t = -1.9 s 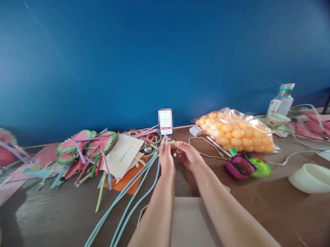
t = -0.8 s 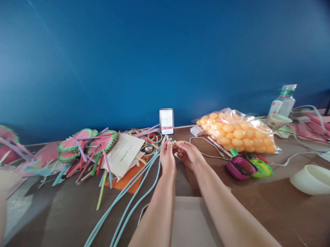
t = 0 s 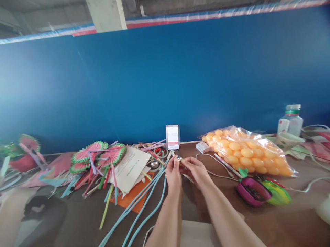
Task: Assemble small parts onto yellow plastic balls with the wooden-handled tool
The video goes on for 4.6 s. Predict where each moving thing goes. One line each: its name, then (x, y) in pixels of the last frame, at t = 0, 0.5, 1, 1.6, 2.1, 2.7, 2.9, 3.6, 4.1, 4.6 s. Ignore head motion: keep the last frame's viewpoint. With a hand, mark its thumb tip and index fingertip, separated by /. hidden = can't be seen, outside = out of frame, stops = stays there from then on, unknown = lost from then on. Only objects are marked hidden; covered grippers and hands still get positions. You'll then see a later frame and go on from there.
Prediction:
wooden-handled hammer: (189, 178) (189, 178) (189, 178) (189, 178) (189, 178) (189, 178) (206, 191) (207, 176) (209, 178) (209, 178)
small yellow ball with metal fitting: (179, 161) (180, 161) (180, 161) (180, 162) (180, 162) (176, 162) (175, 164) (171, 163) stops
left hand: (176, 158)/(177, 156) (177, 158)/(179, 156) (177, 158)/(178, 157) (177, 158)/(180, 158) (177, 158)/(177, 158) (172, 158)/(175, 159) (172, 157)/(173, 160) (166, 159)/(168, 160) stops
right hand: (181, 160)/(185, 163) (182, 159)/(185, 160) (182, 158)/(182, 159) (180, 157)/(181, 159) (180, 158)/(180, 160) (181, 161)/(182, 161) (185, 170)/(188, 163) (192, 164)/(190, 158) (190, 165)/(186, 160) (191, 164)/(186, 158)

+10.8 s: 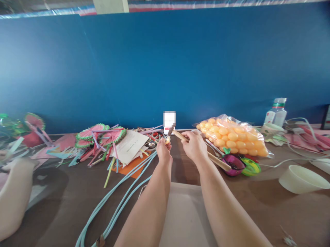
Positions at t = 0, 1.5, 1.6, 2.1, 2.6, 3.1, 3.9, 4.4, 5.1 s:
wooden-handled hammer: (198, 148) (194, 162) stops
small yellow ball with metal fitting: (167, 140) (176, 138) stops
left hand: (163, 137)/(164, 138) (176, 136)/(174, 133) (179, 137)/(175, 132) (182, 142)/(178, 134) (180, 142)/(176, 134) (181, 142)/(177, 135) (182, 142)/(177, 134) (178, 138)/(177, 136) (177, 137)/(179, 138)
right hand: (185, 140)/(182, 135) (180, 136)/(176, 135) (180, 135)/(177, 136) (182, 135)/(180, 137) (181, 137)/(179, 135) stops

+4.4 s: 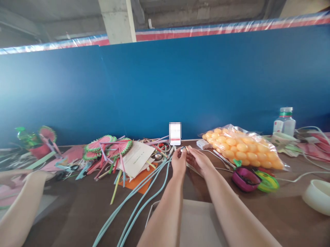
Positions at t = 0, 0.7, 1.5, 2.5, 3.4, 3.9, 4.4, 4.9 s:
left hand: (185, 149)/(184, 148) (185, 148)/(186, 149) (184, 148)/(187, 151) (181, 148)/(184, 151) (179, 148)/(182, 153) stops
right hand: (188, 147)/(187, 148) (186, 148)/(186, 148) (186, 148)/(186, 149) (185, 148)/(185, 151) (189, 148)/(188, 150) (204, 137)/(202, 138) (257, 175)/(258, 179) (253, 180)/(248, 181)

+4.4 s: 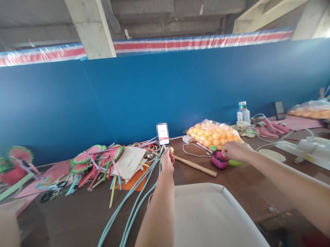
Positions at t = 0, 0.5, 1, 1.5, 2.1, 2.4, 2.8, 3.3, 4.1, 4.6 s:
small metal part: hidden hidden hidden hidden (207, 145) (187, 142) (170, 147) (171, 147) hidden hidden
left hand: (167, 147)/(170, 151) (168, 147)/(171, 150) (168, 146)/(171, 150) (168, 146)/(171, 150) (168, 147)/(171, 150) (168, 147)/(171, 150) (164, 147)/(167, 149) (167, 146)/(170, 147) (172, 144)/(170, 143) (174, 144)/(170, 141)
right hand: (226, 154)/(228, 157) (224, 158)/(221, 160) (222, 158)/(220, 160) (220, 154)/(219, 156) (212, 146)/(211, 142) (190, 144)/(190, 140) (173, 147)/(173, 145) (172, 147)/(173, 146) (175, 145)/(175, 144) (176, 144)/(177, 143)

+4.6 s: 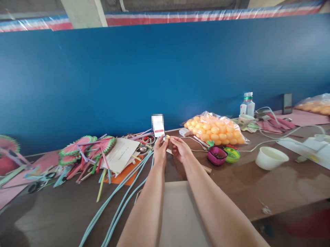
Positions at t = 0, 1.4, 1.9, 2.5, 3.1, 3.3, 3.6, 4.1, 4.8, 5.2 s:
wooden-handled hammer: (204, 167) (204, 167) (204, 167) (204, 167) (204, 167) (204, 167) (204, 167) (204, 167) (186, 158) (184, 145)
small yellow ball with metal fitting: (168, 138) (168, 139) (168, 139) (168, 140) (168, 140) (168, 140) (168, 140) (166, 141) (159, 142) (158, 142)
left hand: (168, 139)/(164, 135) (167, 138)/(164, 135) (167, 138)/(164, 135) (167, 139)/(166, 136) (168, 140)/(166, 137) (166, 139)/(165, 136) (166, 138)/(165, 135) (168, 139)/(166, 137) (156, 142)/(156, 142) (154, 141)/(155, 141)
right hand: (170, 138)/(171, 137) (170, 139)/(171, 138) (170, 139)/(171, 138) (170, 140)/(172, 140) (169, 141)/(172, 141) (169, 140)/(172, 141) (171, 137)/(173, 141) (168, 139)/(171, 142) (176, 153)/(175, 151) (175, 142)/(173, 136)

